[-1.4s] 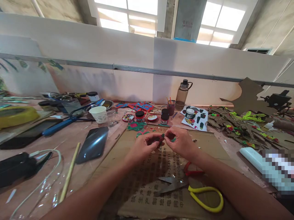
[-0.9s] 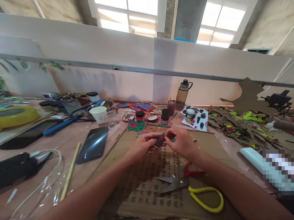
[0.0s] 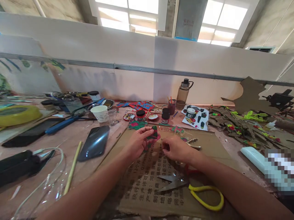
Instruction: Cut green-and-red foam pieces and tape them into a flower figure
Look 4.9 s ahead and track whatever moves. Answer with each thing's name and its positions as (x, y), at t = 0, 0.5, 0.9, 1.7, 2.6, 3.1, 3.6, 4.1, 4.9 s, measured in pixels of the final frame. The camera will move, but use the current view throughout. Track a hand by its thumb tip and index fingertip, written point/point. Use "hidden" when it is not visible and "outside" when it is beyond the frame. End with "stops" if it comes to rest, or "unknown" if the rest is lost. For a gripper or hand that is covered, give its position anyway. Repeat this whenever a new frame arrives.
metal hole punch pliers: (192, 144) (192, 144) (192, 144) (192, 144) (192, 144) (192, 144) (192, 144) (181, 142) (169, 137)
left hand: (155, 131)/(153, 130) (157, 132)/(152, 132) (158, 133)/(153, 132) (157, 133)/(154, 133) (155, 131)/(151, 131) (153, 129)/(146, 131) (153, 129)/(148, 131) stops
right hand: (166, 150)/(164, 153) (168, 153)/(165, 154) (167, 152)/(164, 155) (166, 156)/(160, 154) (188, 169)/(182, 168) unknown

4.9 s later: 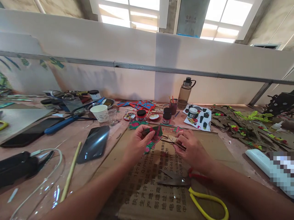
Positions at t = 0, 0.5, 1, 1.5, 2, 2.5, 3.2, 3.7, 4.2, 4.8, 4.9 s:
green-and-red patterned foam piece: (156, 133) (156, 135) (156, 136) (157, 138) (156, 139) (162, 150) (165, 159) (165, 157) (164, 150) (161, 146) (160, 146)
metal hole punch pliers: (173, 141) (173, 139) (174, 140) (174, 140) (175, 141) (180, 143) (184, 145) (183, 147) (180, 150) (177, 146) (177, 146)
left hand: (156, 131)/(152, 133) (156, 133)/(150, 133) (157, 134)/(152, 134) (157, 138)/(153, 138) (158, 140)/(155, 141) (159, 155)/(160, 153) (160, 158)/(163, 164) (163, 162)/(163, 161) (164, 151)/(160, 152) (165, 147)/(161, 148) (165, 147)/(162, 148)
right hand: (175, 144)/(177, 146) (176, 144)/(177, 147) (175, 145)/(176, 146) (177, 143)/(178, 145) (177, 143)/(175, 141) (182, 142)/(178, 141) (184, 144)/(180, 144) (183, 143)/(179, 145) (181, 147)/(179, 150) stops

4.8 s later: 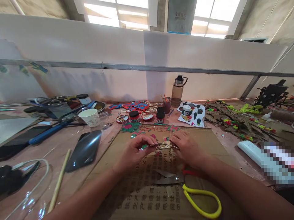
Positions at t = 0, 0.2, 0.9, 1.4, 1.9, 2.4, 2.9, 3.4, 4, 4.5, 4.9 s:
green-and-red patterned foam piece: (152, 146) (151, 146) (152, 151) (144, 131) (147, 133) (147, 134) (151, 136) (153, 137) (155, 136) stops
metal hole punch pliers: (167, 145) (167, 146) (167, 151) (196, 148) (199, 147) stops
left hand: (156, 147)/(152, 148) (157, 147)/(154, 148) (157, 153)/(155, 155) (149, 134)/(144, 133) (151, 135)/(146, 135) (152, 136)/(147, 136) (154, 137)/(149, 141) (158, 140)/(152, 146) (157, 138)/(154, 144) stops
right hand: (173, 145)/(169, 143) (173, 145)/(169, 144) (174, 148)/(167, 144) (197, 154)/(195, 145) (157, 156)/(153, 156) (156, 147)/(160, 149) (156, 143)/(159, 144) (156, 149)/(157, 150) stops

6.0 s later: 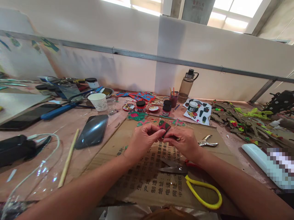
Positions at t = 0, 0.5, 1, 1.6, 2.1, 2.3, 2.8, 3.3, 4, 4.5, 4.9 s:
green-and-red patterned foam piece: (164, 126) (165, 128) (165, 129) (162, 128) (161, 127) (162, 128) (163, 129) (163, 129) (165, 129) (168, 130) (167, 133)
left hand: (166, 131)/(161, 137) (166, 132)/(161, 139) (166, 130)/(160, 136) (164, 130)/(163, 131) (164, 129)/(162, 131) (165, 131)/(163, 133) (166, 134)/(162, 135) (165, 134)/(161, 136) (166, 134)/(162, 137) (166, 134)/(164, 135) (168, 135)/(164, 134)
right hand: (162, 140)/(164, 141) (164, 144)/(166, 141) (165, 142)/(171, 127) (171, 135)/(168, 135) (169, 137)/(169, 136) (169, 137)/(169, 136) (171, 137)/(169, 140) (171, 137)/(170, 141) (170, 138)/(170, 142) (167, 135)/(169, 129) (168, 136)/(171, 137)

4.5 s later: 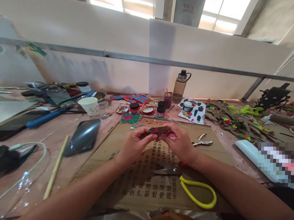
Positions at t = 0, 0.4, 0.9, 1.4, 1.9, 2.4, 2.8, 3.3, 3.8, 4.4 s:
green-and-red patterned foam piece: (160, 131) (159, 134) (162, 147) (163, 144) (164, 146) (164, 137) (165, 135) (165, 129) (164, 130) (157, 118)
left hand: (158, 135)/(156, 136) (160, 136)/(156, 135) (156, 141)/(158, 143) (154, 140)/(157, 142) (155, 141)/(157, 145) (158, 140)/(162, 138) (159, 141)/(158, 144) (162, 140)/(159, 143) (164, 140)/(160, 145) (164, 123)/(155, 123)
right hand: (159, 136)/(162, 130) (160, 137)/(163, 138) (163, 142)/(161, 142) (162, 142)/(159, 141) (161, 145)/(162, 143) (160, 138)/(164, 141) (160, 136)/(162, 137) (162, 129)/(162, 129) (162, 131)/(161, 132) (179, 116)/(177, 117)

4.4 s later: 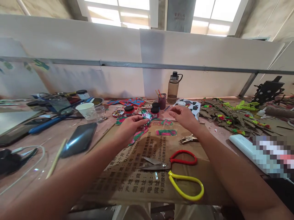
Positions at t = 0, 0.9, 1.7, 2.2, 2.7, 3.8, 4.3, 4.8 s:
green-and-red patterned foam piece: (146, 117) (154, 121) (155, 122) (155, 121) (155, 119) (156, 110) (154, 111) (160, 113)
small green-and-red foam cutout: (169, 123) (167, 123) (167, 123) (170, 112) (177, 106) (163, 113) (158, 125) (158, 125)
left hand: (152, 121)/(145, 122) (159, 125)/(155, 125) (158, 125)/(156, 128) (157, 125)/(154, 128) (159, 120)/(155, 122) (158, 111)/(154, 112) (153, 112)/(148, 110) (159, 117)/(153, 105)
right hand: (168, 113)/(168, 115) (169, 126)/(171, 123) (170, 127)/(171, 123) (170, 118)/(171, 117) (176, 109)/(179, 110) (165, 117)/(164, 114) (176, 110)/(175, 111) outside/(223, 199)

